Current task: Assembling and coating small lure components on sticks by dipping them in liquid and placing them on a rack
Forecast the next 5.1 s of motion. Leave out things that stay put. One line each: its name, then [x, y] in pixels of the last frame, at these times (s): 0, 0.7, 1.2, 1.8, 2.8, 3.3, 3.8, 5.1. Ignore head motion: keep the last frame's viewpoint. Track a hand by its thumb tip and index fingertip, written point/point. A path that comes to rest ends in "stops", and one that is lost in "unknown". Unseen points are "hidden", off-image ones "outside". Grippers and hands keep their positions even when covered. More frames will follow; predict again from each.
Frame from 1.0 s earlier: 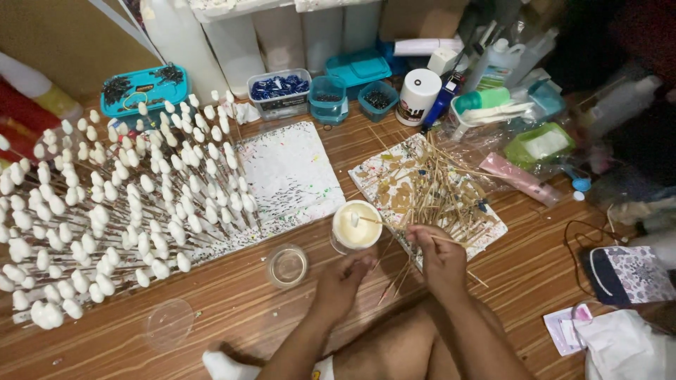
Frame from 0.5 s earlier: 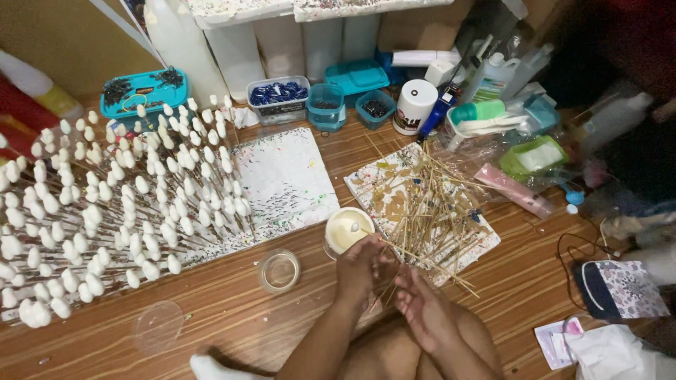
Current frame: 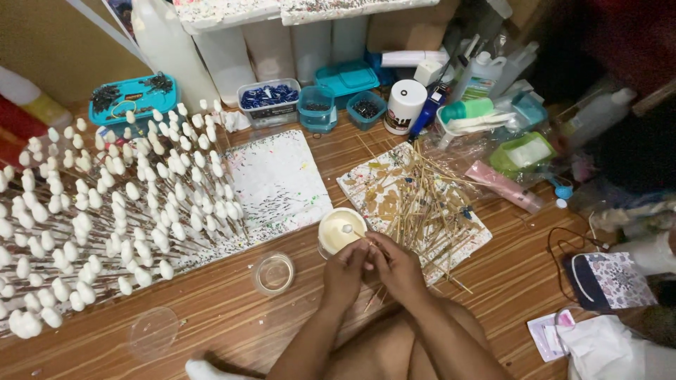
left hand: [365, 249]/[370, 243] [257, 294]/[251, 274] [278, 296]/[277, 281] stops

